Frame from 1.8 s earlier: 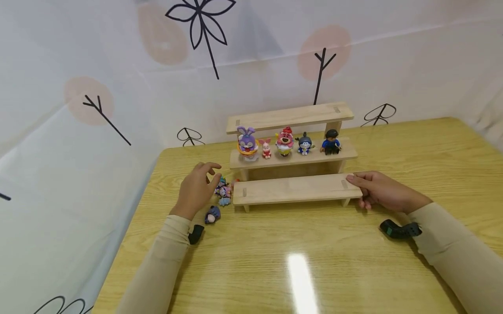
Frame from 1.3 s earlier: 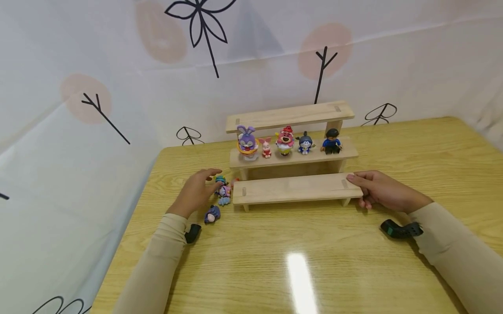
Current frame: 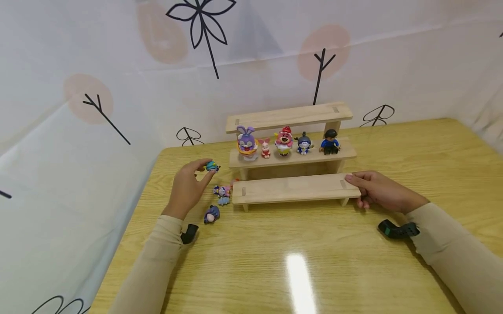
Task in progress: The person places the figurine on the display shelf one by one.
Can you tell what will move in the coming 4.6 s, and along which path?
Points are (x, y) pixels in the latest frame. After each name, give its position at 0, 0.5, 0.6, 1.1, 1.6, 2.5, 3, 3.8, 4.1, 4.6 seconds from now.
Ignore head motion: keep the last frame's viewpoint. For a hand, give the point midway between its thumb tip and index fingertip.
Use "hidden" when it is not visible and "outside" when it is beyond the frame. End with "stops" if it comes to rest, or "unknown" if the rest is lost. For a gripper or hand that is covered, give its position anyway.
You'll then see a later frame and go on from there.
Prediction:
figurine with teal hat and yellow pompoms: (211, 167) (215, 164) (222, 166) (283, 174) (324, 177) (341, 176) stops
left hand: (221, 166) (224, 164) (231, 165) (293, 174) (336, 177) (353, 176) (348, 176) (264, 179) (236, 170) (236, 172)

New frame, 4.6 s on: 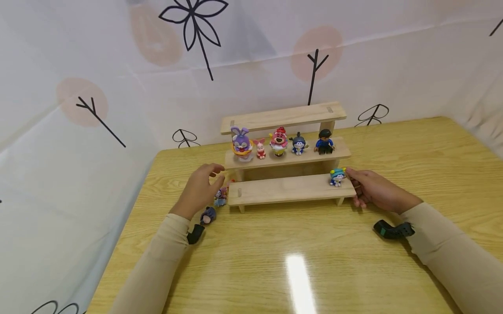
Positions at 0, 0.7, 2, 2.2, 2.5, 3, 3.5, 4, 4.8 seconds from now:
round pink figurine: hidden hidden (211, 164) (211, 164) (216, 170) (254, 179) (297, 185) (313, 183) (314, 183)
left hand: (231, 174) (239, 183) (219, 161) (219, 162) (227, 169) (266, 181) (312, 188) (329, 185) (328, 182)

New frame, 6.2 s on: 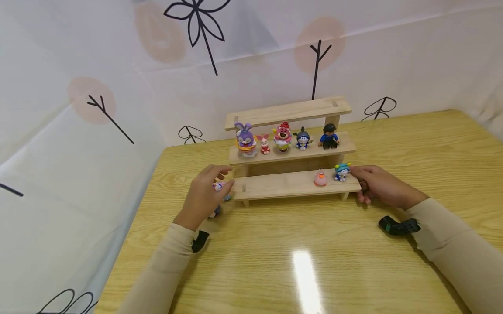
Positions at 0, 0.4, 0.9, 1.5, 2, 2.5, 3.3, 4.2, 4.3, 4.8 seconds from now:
figurine with pink hat: (219, 186) (219, 186) (218, 186) (215, 173) (243, 168) (281, 170) (299, 175) stops
left hand: (240, 177) (230, 184) (229, 187) (225, 172) (253, 167) (292, 170) (311, 175) (268, 182) (259, 182) (237, 191)

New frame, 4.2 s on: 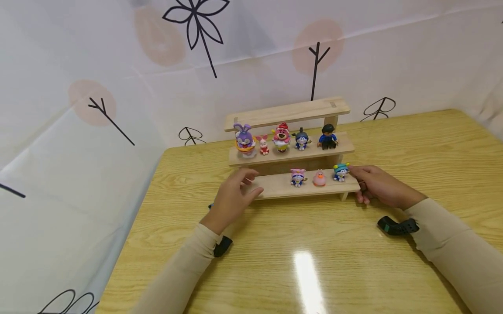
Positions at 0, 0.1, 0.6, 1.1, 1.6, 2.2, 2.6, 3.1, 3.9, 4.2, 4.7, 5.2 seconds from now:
tiny light blue figurine: hidden hidden hidden (224, 198) (222, 185) (270, 183) (278, 181) stops
left hand: (268, 182) (258, 183) (237, 192) (236, 200) (234, 187) (280, 184) (288, 183) (284, 181) (232, 193) (231, 201) (228, 206) (229, 201)

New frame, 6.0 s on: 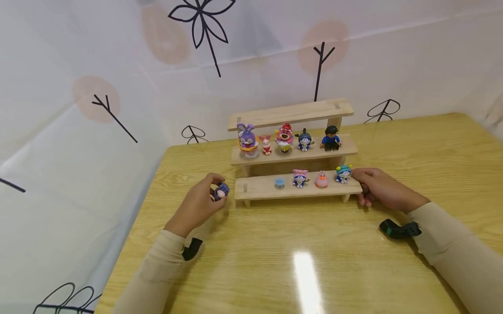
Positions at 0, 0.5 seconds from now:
dark blue donkey figurine: (221, 192) (253, 182)
left hand: (233, 190) (264, 182)

